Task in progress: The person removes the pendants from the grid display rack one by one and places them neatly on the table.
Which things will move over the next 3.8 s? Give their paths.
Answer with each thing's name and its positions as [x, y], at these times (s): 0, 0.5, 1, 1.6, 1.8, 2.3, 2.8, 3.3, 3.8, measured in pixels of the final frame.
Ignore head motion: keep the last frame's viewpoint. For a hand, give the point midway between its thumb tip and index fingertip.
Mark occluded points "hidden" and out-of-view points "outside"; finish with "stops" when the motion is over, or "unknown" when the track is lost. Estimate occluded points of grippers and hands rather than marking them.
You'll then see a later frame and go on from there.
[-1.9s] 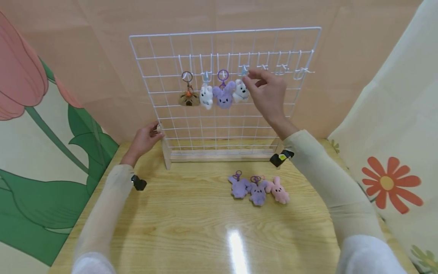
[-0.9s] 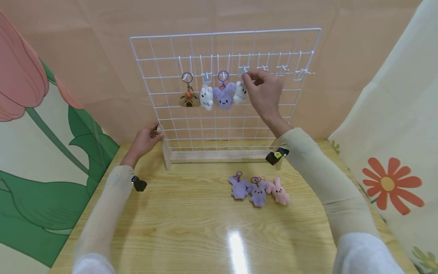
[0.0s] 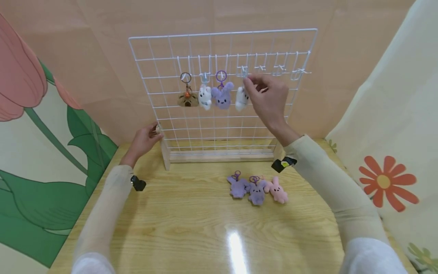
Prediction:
white plush bear pendant: [242, 98] [238, 115] [234, 130] [232, 145] [232, 153] [229, 167] [224, 181] [222, 191] [221, 195]
right hand: [254, 78] [249, 97] [243, 116] [241, 133] [240, 140] [236, 157] [231, 174] [228, 186] [228, 189]

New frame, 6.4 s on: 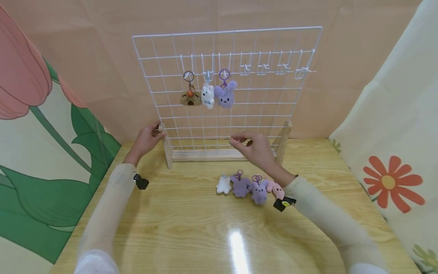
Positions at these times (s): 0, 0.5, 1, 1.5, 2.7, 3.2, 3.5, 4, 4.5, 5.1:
purple plush bunny pendant: [225, 95] [225, 95] [225, 95] [225, 95] [224, 96] [225, 96] [227, 98] [227, 102] [222, 114] [213, 135]
right hand: [238, 139] [244, 108] [243, 85] [238, 78] [237, 74] [236, 74] [237, 75] [239, 76] [232, 90] [223, 117]

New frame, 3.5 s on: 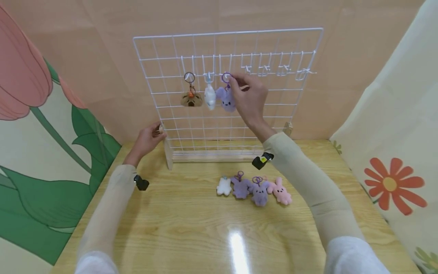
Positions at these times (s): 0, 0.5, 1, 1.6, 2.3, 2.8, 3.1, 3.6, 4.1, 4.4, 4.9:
purple plush bunny pendant: [227, 99] [228, 103] [223, 115] [214, 137] [210, 161] [206, 176] [205, 185] [204, 195] [207, 193] stops
right hand: [238, 76] [239, 78] [233, 91] [224, 118] [217, 146] [214, 162] [213, 172] [212, 184] [215, 179] [215, 176] [217, 175]

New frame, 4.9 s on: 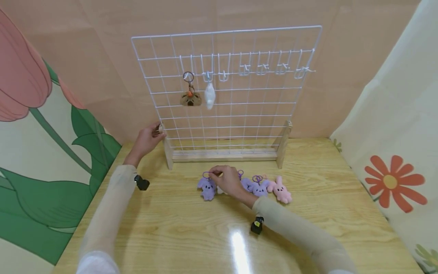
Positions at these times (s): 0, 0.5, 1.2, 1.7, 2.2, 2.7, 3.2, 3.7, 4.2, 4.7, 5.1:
right hand: [217, 174] [218, 177] [222, 170] [223, 143] [223, 115] [219, 88] [214, 83] [215, 81] [214, 80] [215, 80] [216, 83]

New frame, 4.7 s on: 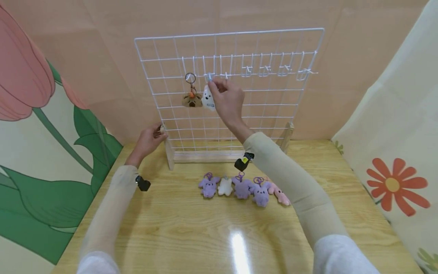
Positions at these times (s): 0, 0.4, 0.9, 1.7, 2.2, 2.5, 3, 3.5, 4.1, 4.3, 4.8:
white plush bear pendant: [208, 98] [209, 101] [209, 105] [204, 133] [200, 145] [199, 154] [194, 168] [190, 182] [189, 194] stops
right hand: [217, 81] [218, 85] [217, 91] [210, 119] [206, 135] [204, 144] [200, 158] [196, 173] [193, 186] [193, 188] [196, 182]

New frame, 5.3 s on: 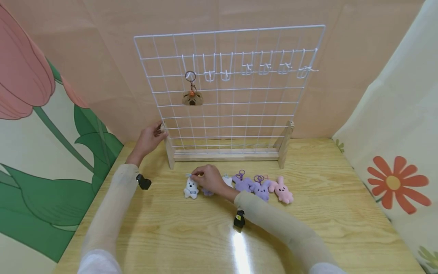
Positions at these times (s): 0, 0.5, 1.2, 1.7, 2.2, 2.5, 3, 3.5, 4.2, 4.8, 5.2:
right hand: [198, 177] [201, 175] [201, 164] [201, 144] [205, 122] [209, 108] [207, 89] [201, 80] [200, 77] [200, 80] [199, 82]

